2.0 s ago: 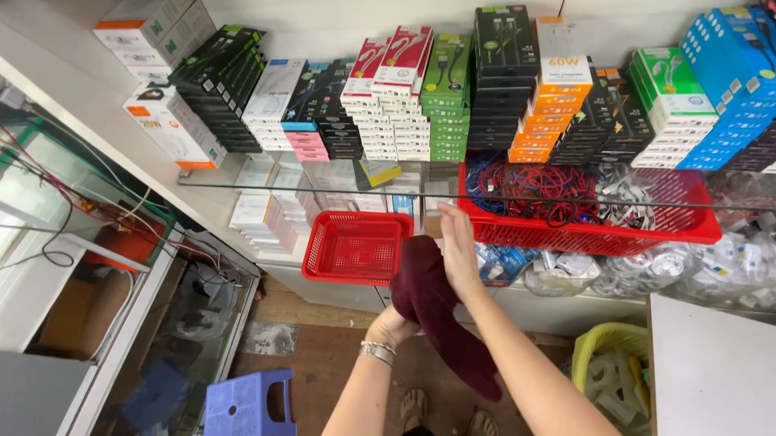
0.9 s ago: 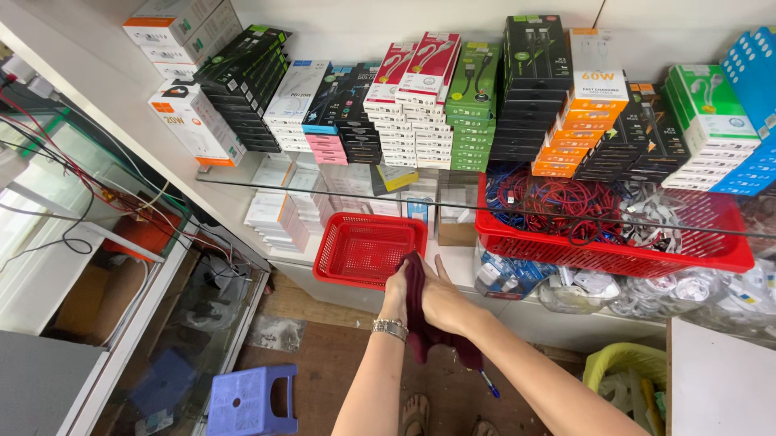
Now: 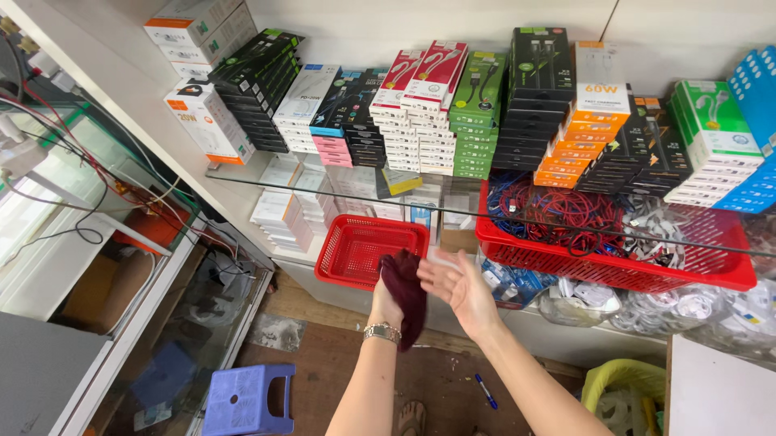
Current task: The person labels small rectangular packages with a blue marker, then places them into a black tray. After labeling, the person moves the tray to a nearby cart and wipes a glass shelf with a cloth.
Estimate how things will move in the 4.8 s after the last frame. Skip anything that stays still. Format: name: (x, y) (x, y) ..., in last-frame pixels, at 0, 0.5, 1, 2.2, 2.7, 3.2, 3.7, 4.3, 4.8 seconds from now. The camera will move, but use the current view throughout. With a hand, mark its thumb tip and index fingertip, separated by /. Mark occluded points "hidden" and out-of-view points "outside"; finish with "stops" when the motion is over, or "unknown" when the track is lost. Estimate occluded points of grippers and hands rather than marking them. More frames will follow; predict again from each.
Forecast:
dark maroon cloth: (406, 294) (433, 312) (438, 288) (438, 257) (405, 265) (490, 300) (451, 294) (486, 302) (533, 320)
left hand: (387, 260)/(408, 254) (395, 256)/(412, 254) (419, 257)/(431, 256) (401, 249)/(453, 244) (353, 256)/(392, 229) (357, 266)/(427, 250) (389, 256)/(459, 257) (429, 263)/(488, 289) (529, 309)/(537, 295)
right hand: (461, 246)/(431, 245) (415, 267)/(411, 264) (450, 231)/(431, 231) (435, 236)/(445, 230) (389, 276)/(400, 264) (463, 248)/(466, 245) (457, 243)/(459, 243) (509, 255)/(504, 256) (575, 271)/(567, 270)

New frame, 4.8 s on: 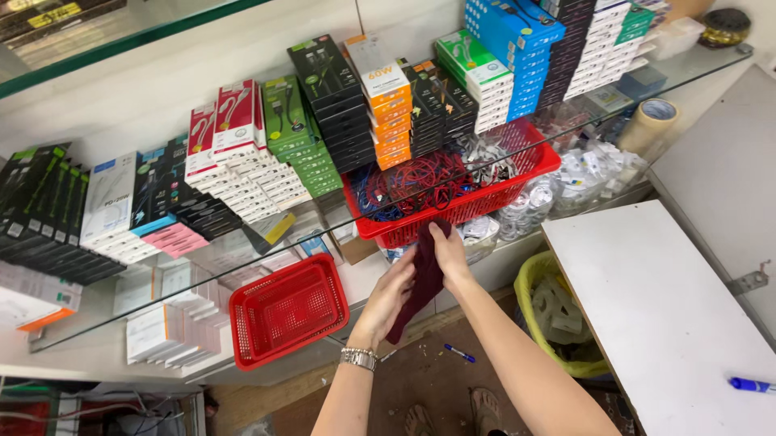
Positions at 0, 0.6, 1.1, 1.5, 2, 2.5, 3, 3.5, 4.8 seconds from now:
dark maroon cloth: (423, 276) (520, 256) (604, 313) (701, 347) (689, 370) stops
large red basket of cables: (449, 184) (449, 184) (449, 184) (449, 184) (449, 184) (449, 184) (458, 197) (473, 206) (682, 293)
left hand: (408, 271)/(412, 255) (468, 232)/(474, 235) (607, 296)/(590, 261) (727, 306)/(709, 288) (569, 284)/(540, 276) (371, 228)/(372, 232) (382, 239)/(376, 237) (393, 257)/(388, 251) (578, 333)/(557, 320)
right hand: (431, 221)/(427, 222) (588, 230)/(574, 230) (715, 271)/(726, 260) outside/(765, 358) (663, 311)/(655, 287) (530, 200)/(528, 201) (526, 192)/(534, 188) (554, 217)/(553, 209) outside

